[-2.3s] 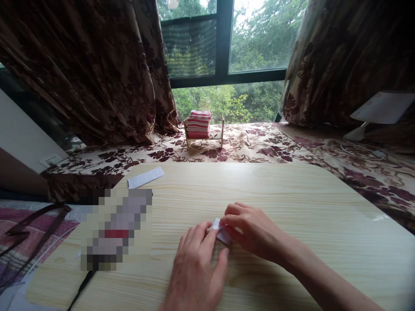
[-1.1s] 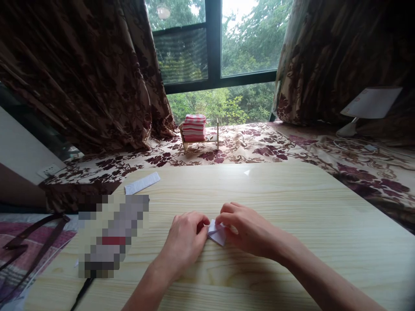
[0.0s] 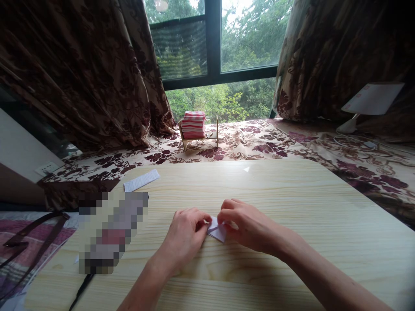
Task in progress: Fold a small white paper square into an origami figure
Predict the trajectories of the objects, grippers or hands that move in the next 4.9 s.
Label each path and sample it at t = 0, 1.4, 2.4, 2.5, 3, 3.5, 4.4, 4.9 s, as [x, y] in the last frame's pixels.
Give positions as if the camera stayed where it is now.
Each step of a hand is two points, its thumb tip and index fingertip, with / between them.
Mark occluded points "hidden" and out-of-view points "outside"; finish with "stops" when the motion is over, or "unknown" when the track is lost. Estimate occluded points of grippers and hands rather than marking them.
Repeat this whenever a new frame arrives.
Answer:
small folded white paper square: [217, 229] [216, 233] [217, 204] stops
left hand: [206, 222]/[214, 226] [208, 226]/[210, 230] [214, 204]/[218, 210] [212, 203]/[217, 210] [211, 204]/[216, 211] [211, 204]/[215, 213] stops
right hand: [228, 225]/[221, 229] [221, 225]/[220, 226] [222, 201]/[223, 206] [222, 202]/[223, 206] [220, 202]/[221, 206] [218, 200]/[219, 203] stops

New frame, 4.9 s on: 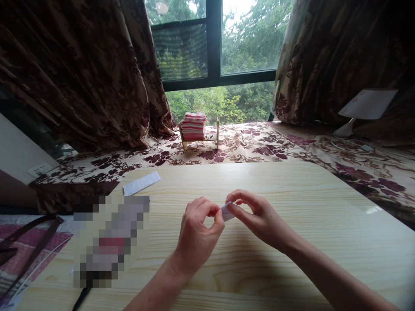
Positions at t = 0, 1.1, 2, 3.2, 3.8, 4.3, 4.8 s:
small folded white paper square: [227, 212] [225, 211] [225, 211] [226, 222] [229, 219] [222, 204] [223, 204]
left hand: [216, 211]/[220, 220] [218, 207]/[219, 202] [219, 209]/[221, 213] [219, 215]/[222, 229] [222, 215]/[225, 227] [216, 206]/[219, 218] [222, 209]/[223, 215]
right hand: [228, 206]/[226, 208] [231, 205]/[231, 215] [231, 206]/[229, 209] [230, 213]/[231, 218] [227, 211]/[231, 221] [232, 199]/[236, 216] [229, 204]/[230, 217]

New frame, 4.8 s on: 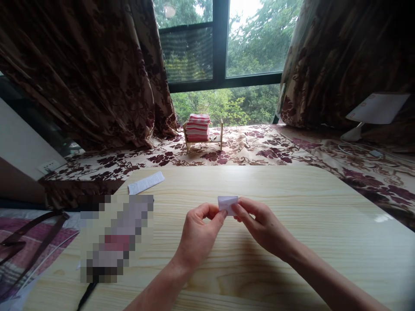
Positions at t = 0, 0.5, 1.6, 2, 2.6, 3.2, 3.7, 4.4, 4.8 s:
small folded white paper square: [228, 206] [225, 213] [225, 223] [224, 225] [226, 223] [232, 210] [231, 210] [228, 212] [231, 214]
left hand: [227, 211]/[227, 217] [221, 206]/[225, 213] [223, 208]/[224, 222] [225, 207]/[225, 223] [224, 206]/[227, 215] [225, 212]/[232, 210] [227, 209]/[228, 209] [226, 208]/[225, 215] [227, 209]/[228, 221]
right hand: [234, 206]/[234, 219] [229, 212]/[234, 225] [228, 220]/[233, 232] [227, 221]/[231, 232] [229, 215]/[234, 226] [239, 203]/[232, 207] [237, 204]/[231, 207] [233, 206]/[238, 222] [233, 209]/[243, 225]

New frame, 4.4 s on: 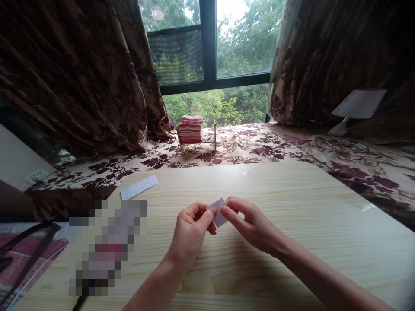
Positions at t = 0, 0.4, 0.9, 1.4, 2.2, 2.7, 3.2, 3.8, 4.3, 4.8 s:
small folded white paper square: [219, 213] [222, 214] [221, 214] [219, 213] [224, 217] [225, 221] [219, 212] [217, 208] [226, 200] [218, 197]
left hand: [216, 208]/[217, 216] [217, 209]/[219, 221] [217, 209]/[218, 217] [217, 209]/[216, 218] [221, 214]/[222, 220] [221, 219]/[221, 228] [217, 208]/[214, 220] [211, 205]/[212, 217] [226, 194]/[226, 206] [216, 195]/[216, 205]
right hand: [223, 206]/[229, 221] [223, 208]/[234, 224] [223, 210]/[234, 224] [222, 209]/[232, 223] [225, 204]/[228, 216] [226, 201]/[229, 218] [226, 201]/[229, 219] [221, 205]/[229, 220] [230, 196]/[235, 211] [242, 184]/[240, 197]

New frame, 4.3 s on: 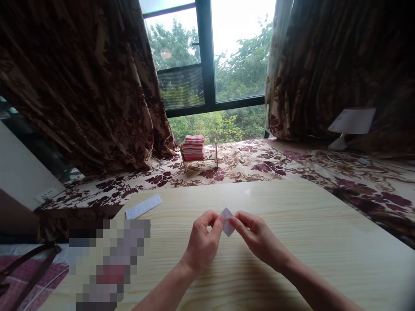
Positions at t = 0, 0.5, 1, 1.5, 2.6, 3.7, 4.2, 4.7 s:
small folded white paper square: [227, 221] [220, 218] [229, 226] [231, 229] [231, 226] [232, 233] [231, 234] [224, 223]
left hand: [226, 216]/[227, 228] [217, 216]/[218, 227] [224, 222]/[226, 235] [227, 226]/[232, 237] [223, 221]/[219, 236] [226, 226]/[226, 236] [226, 227]/[226, 235] [224, 226]/[225, 238]
right hand: [231, 218]/[236, 233] [241, 205]/[241, 218] [232, 217]/[236, 232] [233, 213]/[238, 229] [231, 216]/[235, 235] [228, 218]/[230, 229] [229, 219]/[228, 227] [231, 219]/[227, 215]

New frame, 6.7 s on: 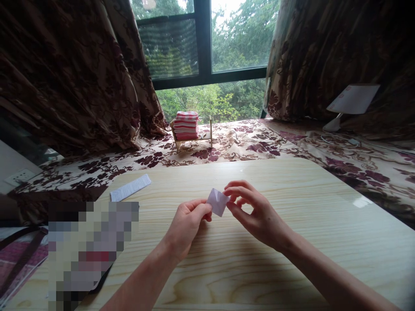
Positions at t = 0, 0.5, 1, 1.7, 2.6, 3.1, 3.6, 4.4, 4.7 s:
small folded white paper square: [218, 202] [217, 203] [220, 209] [216, 206] [220, 214] [216, 214] [215, 214] [212, 212] [211, 203]
left hand: [212, 207]/[213, 219] [212, 203]/[212, 216] [218, 212]/[228, 215] [214, 202]/[221, 210] [223, 207]/[227, 215] [220, 216]/[218, 229] [220, 215]/[217, 227] [220, 206]/[221, 218] [214, 201]/[220, 210]
right hand: [230, 204]/[223, 198] [228, 202]/[224, 201] [227, 204]/[223, 203] [228, 208]/[220, 200] [225, 209]/[223, 210] [227, 211]/[220, 213] [228, 213]/[221, 217] [229, 210]/[219, 211] [226, 207]/[222, 205]

